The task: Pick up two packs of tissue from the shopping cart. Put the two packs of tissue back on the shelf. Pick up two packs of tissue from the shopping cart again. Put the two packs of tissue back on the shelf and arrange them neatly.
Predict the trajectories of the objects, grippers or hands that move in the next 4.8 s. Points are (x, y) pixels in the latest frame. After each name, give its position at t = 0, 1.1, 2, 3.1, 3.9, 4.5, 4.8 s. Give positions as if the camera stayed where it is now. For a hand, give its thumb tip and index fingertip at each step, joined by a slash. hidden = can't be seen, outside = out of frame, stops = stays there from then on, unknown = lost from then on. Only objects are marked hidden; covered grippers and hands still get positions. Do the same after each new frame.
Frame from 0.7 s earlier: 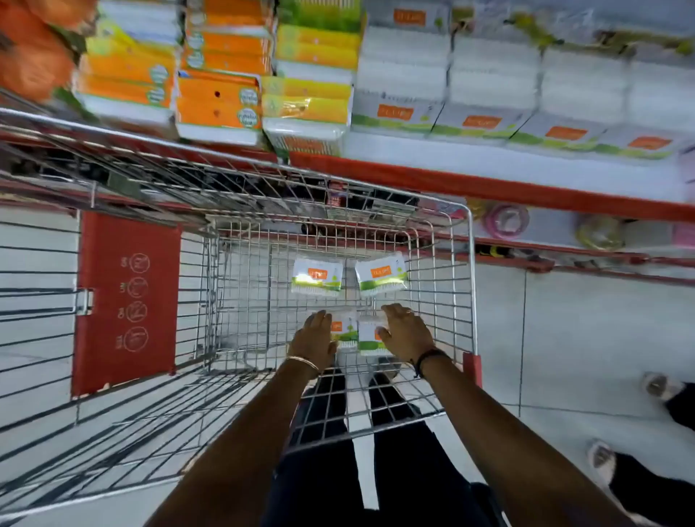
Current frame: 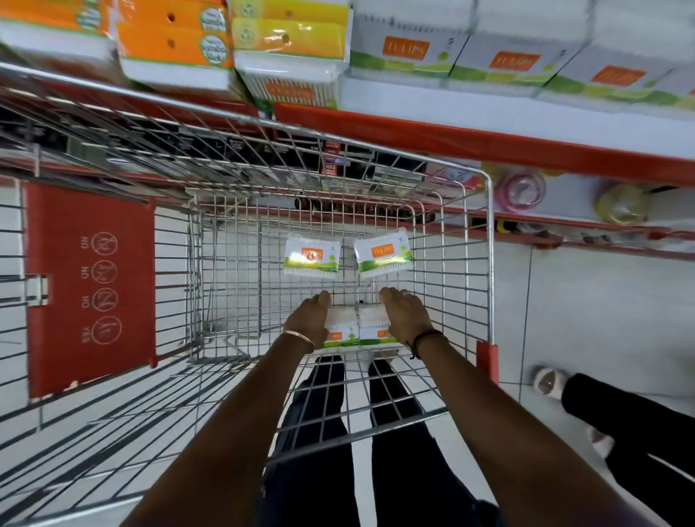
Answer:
white tissue pack with orange and green label: (340, 328) (403, 145) (426, 65) (405, 68) stops
white tissue pack with orange and green label: (376, 326) (514, 155) (499, 77) (520, 81) stops
white tissue pack with orange and green label: (312, 255) (312, 255) (312, 255) (323, 256) (325, 265) (434, 198) (640, 152)
white tissue pack with orange and green label: (383, 253) (383, 253) (383, 253) (372, 254) (378, 264) (545, 201) outside
left hand: (323, 333)/(326, 303) (355, 171)/(384, 95) (368, 86)/(412, 29) (313, 271)/(312, 224) (308, 275)/(317, 246) (394, 214)/(421, 142) (589, 167)/(649, 73)
right hand: (396, 323)/(384, 295) (558, 187)/(547, 119) (554, 105)/(527, 48) (384, 269)/(382, 225) (396, 276)/(384, 242) (569, 229)/(571, 167) outside

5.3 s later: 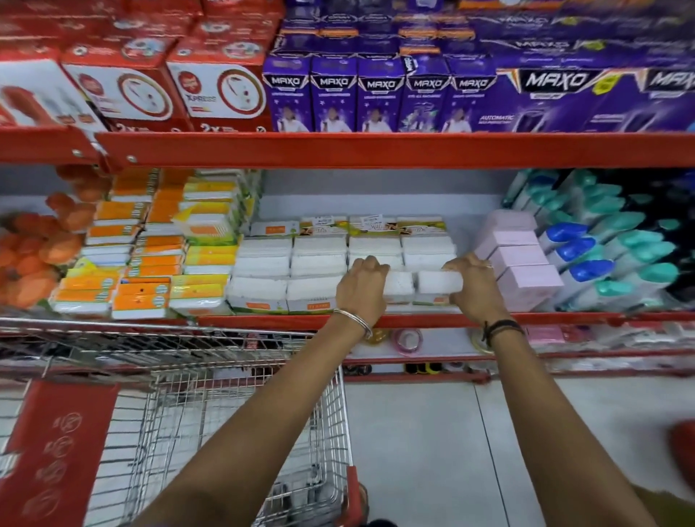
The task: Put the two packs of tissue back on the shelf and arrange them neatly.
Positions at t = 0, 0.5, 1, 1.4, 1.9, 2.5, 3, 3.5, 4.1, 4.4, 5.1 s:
white tissue pack with orange and green label: (394, 287) (388, 290) (386, 289) stops
white tissue pack with orange and green label: (439, 287) (429, 290) (429, 288) (433, 289) (435, 287) (421, 284) stops
left hand: (370, 292)/(384, 265) (365, 296)/(379, 276) (362, 303)/(375, 288) (383, 290)/(372, 284) (355, 282)/(365, 298) (255, 311)/(279, 318) (234, 295)/(259, 295) (260, 275)/(270, 275) (296, 273)/(297, 249) (313, 273)/(309, 246) (393, 277)/(387, 249)
right hand: (452, 301)/(446, 270) (450, 303)/(433, 279) (451, 300)/(438, 289) (443, 284)/(463, 281) (471, 281)/(429, 273) (386, 296)/(352, 311) (345, 287)/(327, 301) (342, 282)/(337, 284) (325, 270)/(343, 247) (352, 264)/(366, 240) (418, 266)/(421, 247)

